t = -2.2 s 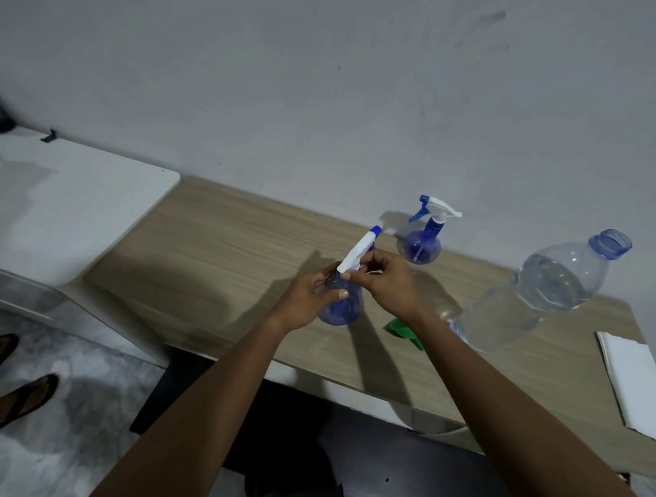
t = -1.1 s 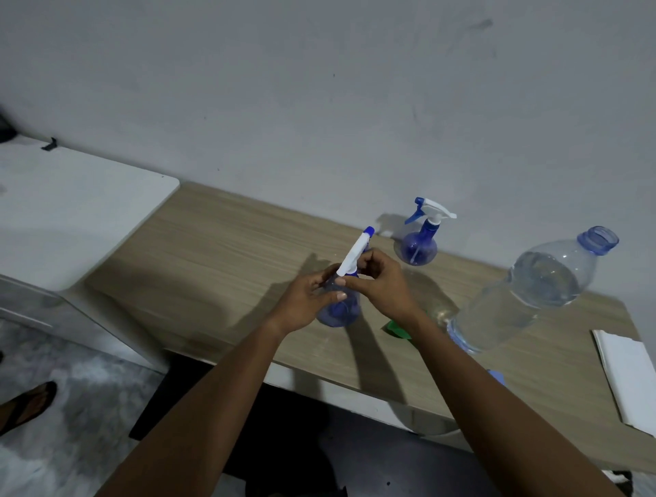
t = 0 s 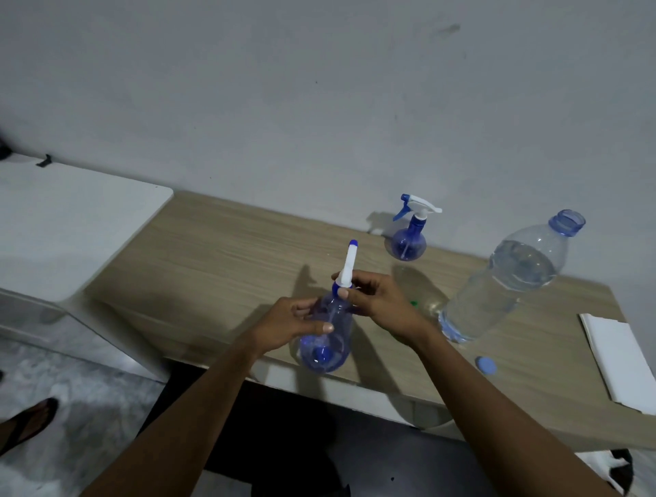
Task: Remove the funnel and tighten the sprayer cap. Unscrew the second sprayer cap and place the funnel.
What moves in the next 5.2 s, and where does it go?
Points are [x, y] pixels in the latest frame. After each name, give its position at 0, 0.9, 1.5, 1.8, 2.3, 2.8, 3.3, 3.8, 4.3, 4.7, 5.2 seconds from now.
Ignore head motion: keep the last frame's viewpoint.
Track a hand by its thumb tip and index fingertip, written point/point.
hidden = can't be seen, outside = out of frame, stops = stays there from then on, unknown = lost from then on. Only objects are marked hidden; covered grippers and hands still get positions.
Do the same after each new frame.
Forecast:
tall blue spray bottle: [329, 330] [326, 367] [324, 373] [322, 374] [323, 373] [327, 331] [352, 242] [359, 226] [364, 220] stops
round blue spray bottle: [407, 242] [407, 242] [407, 242] [407, 242] [407, 242] [407, 242] [407, 242] [404, 237] [403, 242] [380, 264] [346, 318]
white spray head with light blue trigger: [419, 206] [419, 206] [419, 206] [419, 206] [419, 206] [419, 206] [419, 206] [418, 204] [419, 211] [398, 222] [350, 279]
left hand: [328, 331]/[334, 304] [330, 347]/[333, 341] [328, 353]/[327, 352] [327, 354]/[327, 353] [329, 352]/[328, 350] [333, 321]/[334, 307] [355, 250]/[353, 224] [370, 234]/[361, 215] [378, 228]/[365, 212] [358, 250]/[356, 240] [335, 317]/[341, 295]
right hand: [340, 292]/[333, 282] [327, 312]/[334, 301] [325, 316]/[331, 315] [324, 318]/[331, 314] [326, 316]/[332, 312] [336, 291]/[343, 284] [360, 218]/[362, 207] [406, 229]/[413, 232] [409, 226]/[419, 222] [384, 242]/[398, 234] [339, 300]/[354, 290]

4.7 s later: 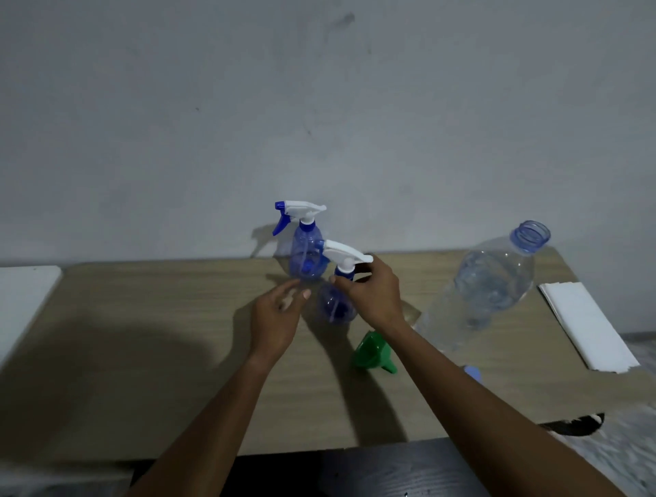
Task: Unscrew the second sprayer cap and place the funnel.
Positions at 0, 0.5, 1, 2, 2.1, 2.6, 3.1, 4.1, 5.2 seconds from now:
round blue spray bottle: [337, 301] [315, 380] [315, 403] [316, 403] [316, 403] [316, 404] [317, 405] [315, 398] [315, 399]
white spray head with light blue trigger: [344, 255] [305, 352] [307, 382] [307, 391] [307, 386] [306, 392] [309, 390] [311, 392] [307, 400]
left hand: [308, 294]/[303, 282] [302, 387]/[302, 360] [307, 406]/[307, 382] [309, 407]/[308, 378] [309, 408]/[309, 380] [307, 408]/[309, 382] [306, 409]/[311, 386] [308, 411]/[309, 381] [309, 411]/[309, 380]
right hand: [334, 279]/[347, 264] [300, 370]/[314, 350] [308, 396]/[308, 376] [310, 398]/[318, 384] [316, 394]/[314, 384] [311, 395]/[315, 387] [306, 399]/[323, 383] [321, 394]/[311, 382] [315, 396]/[318, 386]

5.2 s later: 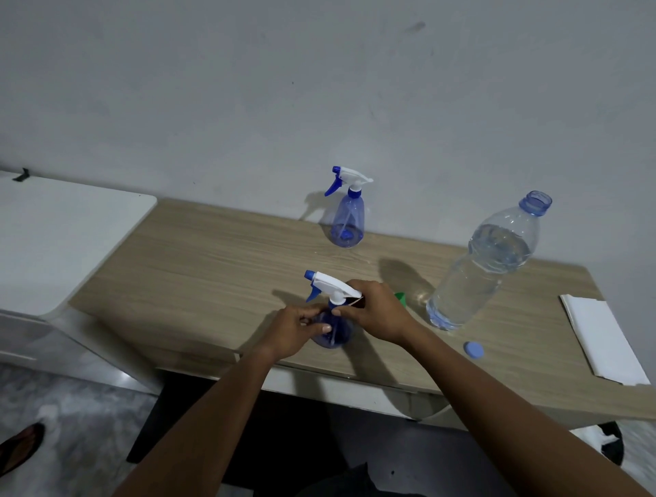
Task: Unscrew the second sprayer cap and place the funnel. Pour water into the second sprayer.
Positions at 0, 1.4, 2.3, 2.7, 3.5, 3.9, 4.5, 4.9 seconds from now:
round blue spray bottle: [332, 328] [337, 311] [339, 308] [339, 307] [356, 314] [360, 316] [369, 305] [370, 306]
white spray head with light blue trigger: [333, 287] [347, 261] stops
green funnel: [401, 299] [401, 299] [393, 306] [391, 307] [380, 260] [367, 276] stops
left hand: [326, 330]/[331, 309] [335, 316]/[338, 302] [340, 309]/[338, 295] [340, 307]/[338, 297] [358, 313]/[351, 319] [360, 315]/[363, 307] [371, 305]/[363, 303] [372, 306]/[365, 301]
right hand: [335, 312]/[339, 305] [355, 278]/[356, 266] [374, 317]/[405, 289] [371, 321]/[404, 284] [376, 281]/[384, 254] [366, 301]/[374, 266] [461, 266]/[485, 260] [457, 257]/[528, 237]

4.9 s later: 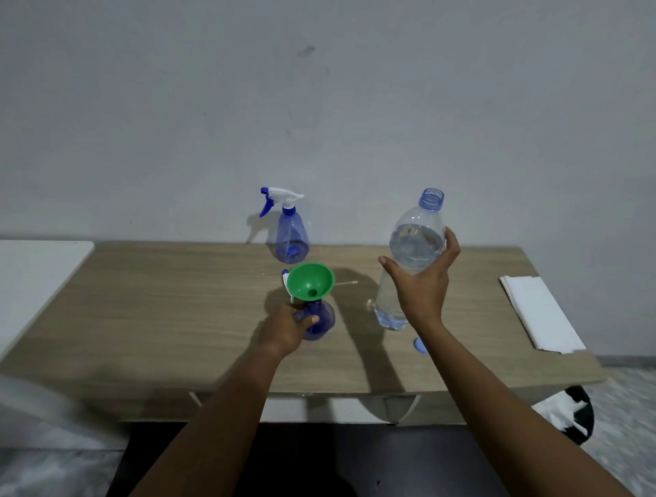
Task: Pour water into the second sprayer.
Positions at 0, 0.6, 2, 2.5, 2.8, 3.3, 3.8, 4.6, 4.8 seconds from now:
large clear water bottle: [412, 259] [405, 258] [386, 331] [387, 355] [390, 364] [397, 373] [399, 373] [404, 371] [405, 371]
right hand: [380, 259]/[441, 231] [380, 249]/[431, 234] [357, 321]/[367, 271] [355, 341]/[354, 294] [358, 346]/[353, 305] [358, 349]/[343, 306] [359, 350]/[346, 313] stops

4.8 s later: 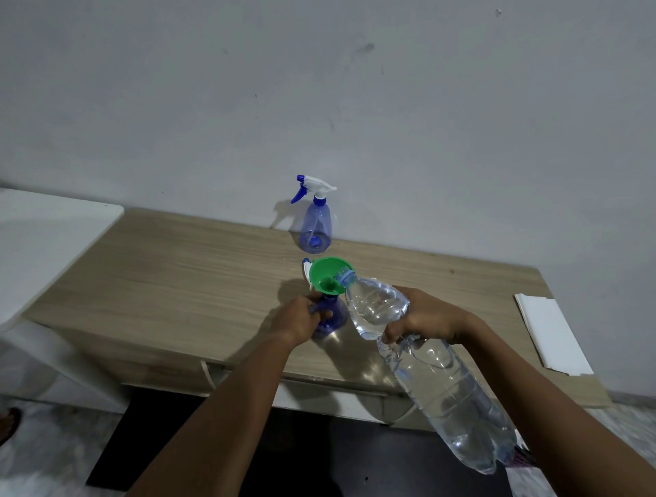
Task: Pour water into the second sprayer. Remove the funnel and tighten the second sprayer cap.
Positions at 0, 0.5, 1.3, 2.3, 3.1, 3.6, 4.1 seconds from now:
round blue spray bottle: [329, 313] [330, 313] [329, 316] [322, 319] [318, 326] [301, 312] [299, 311]
green funnel: [329, 276] [329, 276] [329, 276] [329, 276] [323, 279] [353, 301] [351, 306]
large clear water bottle: [423, 367] [426, 367] [402, 315] [421, 254] stops
left hand: [327, 310]/[329, 301] [327, 309]/[329, 298] [330, 314]/[327, 308] [325, 318]/[323, 312] [317, 324]/[322, 321] [300, 312]/[299, 304] [298, 310]/[297, 303]
right hand: [386, 339]/[372, 306] [386, 338]/[376, 313] [383, 308]/[389, 267] [396, 254]/[453, 231] [315, 307]/[323, 276] [343, 316]/[357, 291] [336, 319]/[366, 284]

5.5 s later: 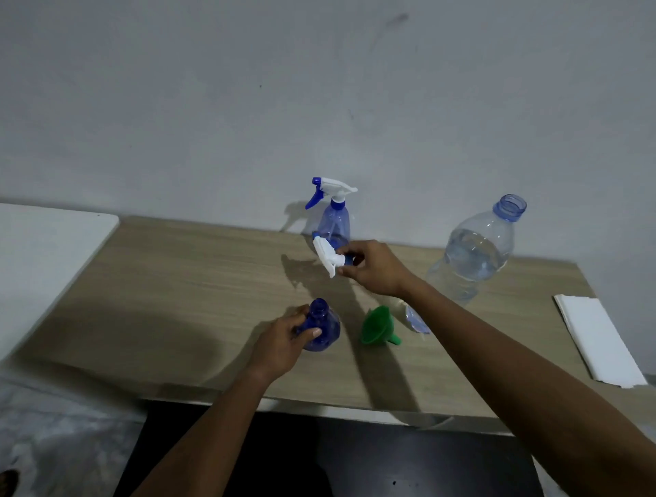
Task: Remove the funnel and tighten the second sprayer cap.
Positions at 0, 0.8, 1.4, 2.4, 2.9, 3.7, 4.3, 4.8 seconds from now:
white spray head with light blue trigger: [330, 256] [352, 246] [314, 292] [312, 298] [310, 303] [317, 301] stops
right hand: [338, 270]/[334, 260] [349, 266]/[341, 247] [328, 305]/[318, 289] [326, 309]/[317, 300] [329, 304]/[318, 294] [304, 314]/[327, 302] [318, 313]/[314, 303] [322, 319]/[324, 303]

